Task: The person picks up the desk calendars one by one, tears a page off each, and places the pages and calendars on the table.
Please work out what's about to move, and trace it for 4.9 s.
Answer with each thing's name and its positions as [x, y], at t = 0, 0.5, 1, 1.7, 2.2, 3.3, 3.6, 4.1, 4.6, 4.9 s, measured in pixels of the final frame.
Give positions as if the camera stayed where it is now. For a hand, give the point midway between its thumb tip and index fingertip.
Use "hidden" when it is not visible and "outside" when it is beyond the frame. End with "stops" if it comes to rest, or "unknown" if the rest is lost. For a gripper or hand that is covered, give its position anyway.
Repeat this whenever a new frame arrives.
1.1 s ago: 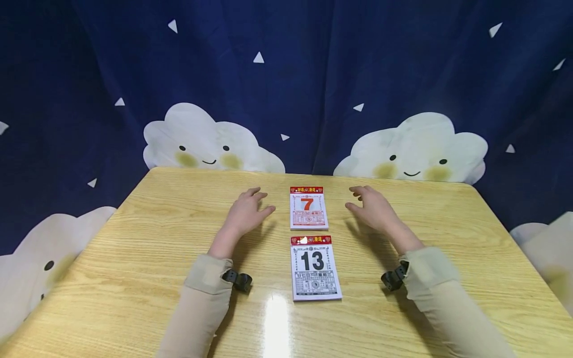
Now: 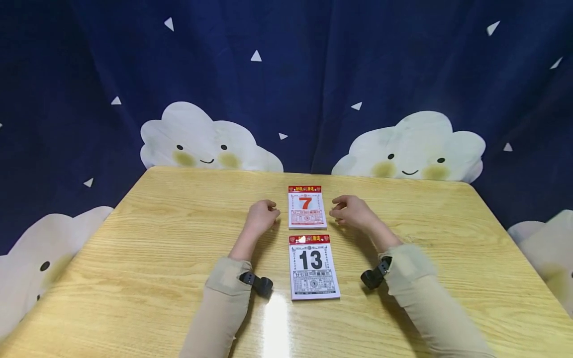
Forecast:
tear-off calendar with red header: [306, 207] [306, 207] [306, 206] [306, 204] [308, 199] [313, 192] [315, 190] [315, 184] [313, 185] [311, 186]
calendar page with red 7: [306, 209] [306, 209] [306, 208] [306, 206] [308, 201] [313, 195] [315, 193] [315, 188] [313, 189] [311, 190]
left hand: [280, 208] [289, 213] [292, 215] [293, 211] [294, 210] [296, 199] [296, 196] [296, 192] stops
right hand: [334, 208] [328, 212] [324, 213] [325, 205] [327, 202] [333, 198] [336, 196] [337, 192] [335, 192] [332, 189]

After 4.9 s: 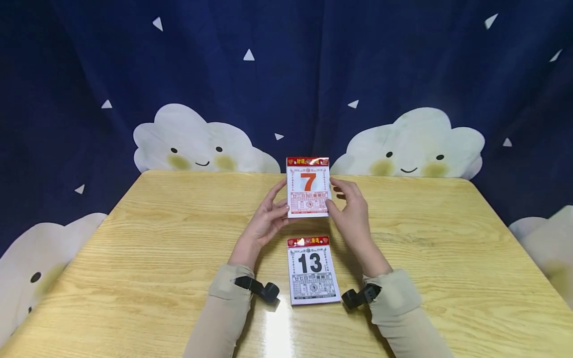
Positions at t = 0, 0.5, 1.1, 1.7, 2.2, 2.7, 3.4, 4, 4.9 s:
calendar page with red 7: [308, 191] [309, 190] [311, 190] [311, 190] [315, 183] [319, 183] [324, 176] [329, 172] [339, 166]
right hand: [330, 190] [306, 213] [308, 211] [312, 206] [328, 189] [336, 180] [346, 174] [352, 174] [363, 172]

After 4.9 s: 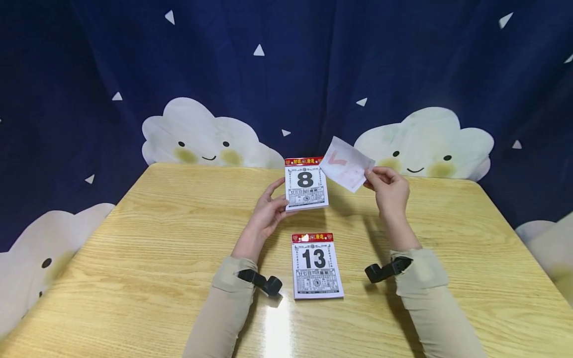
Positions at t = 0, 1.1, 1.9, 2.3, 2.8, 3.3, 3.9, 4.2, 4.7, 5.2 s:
tear-off calendar with red header: [306, 184] [302, 185] [301, 192] [302, 195] [306, 198] [306, 200] [309, 200] stops
calendar page with red 7: [346, 164] [365, 166] [362, 176] [356, 183] [346, 192] [343, 203] [343, 202] [348, 202] stops
left hand: [289, 190] [282, 190] [284, 193] [286, 195] [290, 196] [290, 199] [292, 205] [289, 205] [290, 218] [296, 236]
right hand: [370, 170] [386, 173] [382, 173] [371, 181] [354, 201] [342, 218] [342, 218] [343, 219] [342, 225] [339, 240]

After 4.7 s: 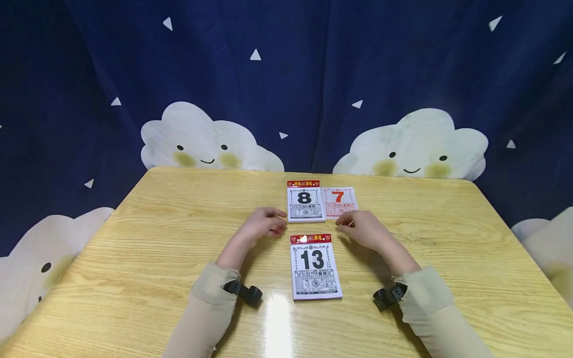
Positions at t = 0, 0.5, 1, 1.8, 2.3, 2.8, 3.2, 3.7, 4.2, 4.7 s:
tear-off calendar with red header: [315, 266] [315, 266] [315, 266] [309, 249] [310, 233] [315, 217] stops
calendar page with black 13: [315, 270] [315, 270] [315, 269] [309, 253] [310, 237] [315, 221] stops
left hand: [288, 219] [294, 237] [295, 242] [292, 223] [293, 215] stops
right hand: [340, 226] [337, 240] [334, 248] [330, 236] [333, 222] [337, 207] [336, 204] [316, 240] [313, 245] [313, 247]

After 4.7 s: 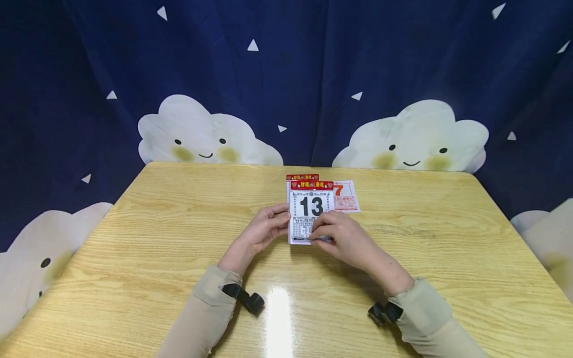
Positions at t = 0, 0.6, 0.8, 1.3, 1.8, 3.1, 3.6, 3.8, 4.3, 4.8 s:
calendar page with black 13: [312, 215] [311, 212] [313, 210] [319, 204] [323, 202] [330, 197] [333, 194] [335, 192] [338, 189] [351, 181]
right hand: [313, 241] [325, 221] [330, 214] [344, 201] [349, 199] [352, 190] [357, 188] [360, 188] [364, 185] [378, 181]

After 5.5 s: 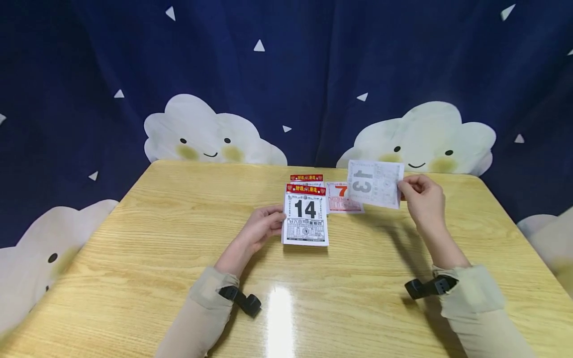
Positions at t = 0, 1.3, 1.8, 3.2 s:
tear-off calendar with red header: [306, 214] [309, 239] [310, 240] [309, 232]
calendar page with black 13: [374, 184] [366, 214] [358, 228] [351, 238]
left hand: [290, 213] [294, 237] [292, 237] [292, 228]
right hand: [402, 182] [386, 212] [371, 237] [357, 257]

